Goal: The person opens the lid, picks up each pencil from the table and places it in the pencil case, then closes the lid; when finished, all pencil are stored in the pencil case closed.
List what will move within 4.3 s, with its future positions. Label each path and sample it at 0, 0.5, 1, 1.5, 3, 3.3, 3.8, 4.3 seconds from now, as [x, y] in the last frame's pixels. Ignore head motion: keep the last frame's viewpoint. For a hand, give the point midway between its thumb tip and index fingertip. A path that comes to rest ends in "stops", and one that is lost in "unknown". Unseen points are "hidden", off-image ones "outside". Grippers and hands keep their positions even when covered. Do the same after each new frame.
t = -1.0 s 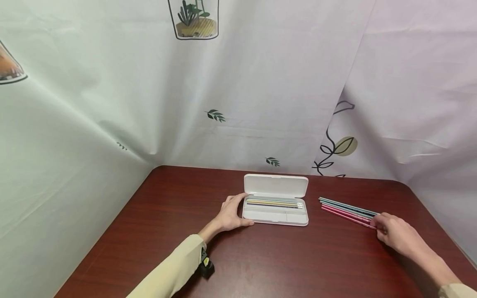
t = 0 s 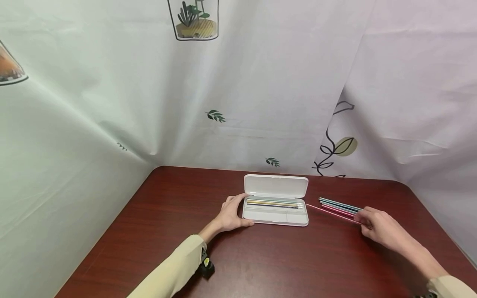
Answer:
pink pencil: [337, 215] [319, 212] [296, 209] [283, 208] [275, 207] stops
right hand: [360, 228] [341, 222] [324, 218] [309, 215] [309, 212] [342, 219] [373, 228] [376, 229]

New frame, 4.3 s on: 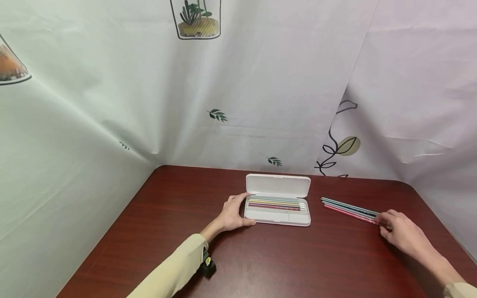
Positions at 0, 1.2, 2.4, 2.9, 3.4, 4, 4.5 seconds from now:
pink pencil: [357, 217] [355, 217] [328, 215] [306, 211] [290, 208] [280, 206] [276, 206]
right hand: [380, 230] [377, 232] [345, 223] [329, 220] [315, 215] [303, 213] [297, 212]

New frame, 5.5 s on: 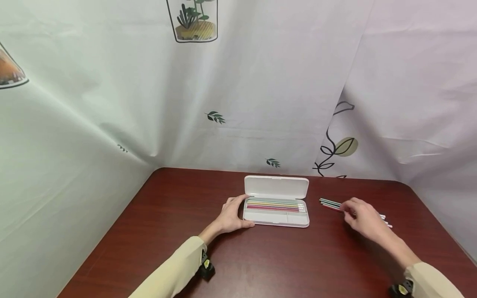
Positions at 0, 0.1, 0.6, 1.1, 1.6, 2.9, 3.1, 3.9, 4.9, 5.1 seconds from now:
pink pencil: [333, 209] [333, 209] [333, 209] [333, 209] [354, 216] [336, 213] [328, 211] [296, 207] [275, 205] [275, 205]
right hand: [342, 215] [351, 216] [372, 223] [376, 226] [376, 228] [359, 224] [351, 221] [319, 214] [296, 210] [292, 210]

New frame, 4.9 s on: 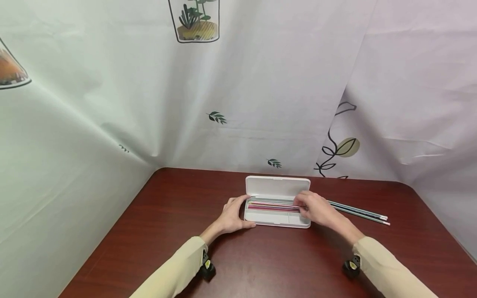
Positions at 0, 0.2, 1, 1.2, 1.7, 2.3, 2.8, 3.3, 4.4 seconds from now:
green striped pencil: [355, 213] [355, 213] [355, 213] [355, 213] [355, 213] [355, 213] [354, 212] [351, 213] [324, 209]
right hand: [297, 210] [293, 210] [312, 209] [334, 212] [373, 222] [378, 225] [378, 226] [376, 226] [347, 219]

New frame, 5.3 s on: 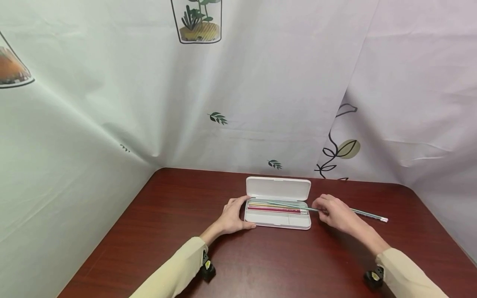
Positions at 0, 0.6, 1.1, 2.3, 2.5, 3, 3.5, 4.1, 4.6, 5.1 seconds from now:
green striped pencil: [294, 207] [281, 206] stops
dark blue striped pencil: [362, 214] [362, 214] [362, 214] [362, 214] [362, 214] [362, 214] [362, 214] [354, 212] [351, 212] [343, 213]
right hand: [317, 214] [303, 211] [297, 211] [343, 213] [358, 217] [375, 222] [375, 223] [375, 224] [373, 225] [367, 224]

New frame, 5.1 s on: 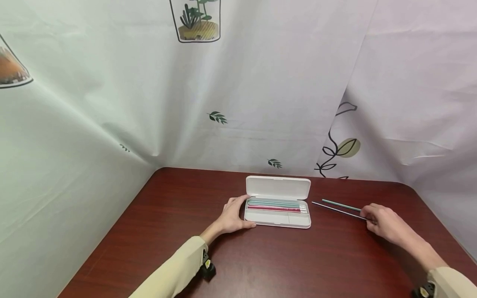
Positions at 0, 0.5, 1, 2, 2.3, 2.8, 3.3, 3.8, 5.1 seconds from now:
dark blue striped pencil: [343, 212] [328, 210] [311, 207] [283, 203] [279, 203] stops
right hand: [367, 223] [352, 219] [333, 215] [307, 210] [302, 209] [297, 207] [303, 206] [356, 211] [372, 218]

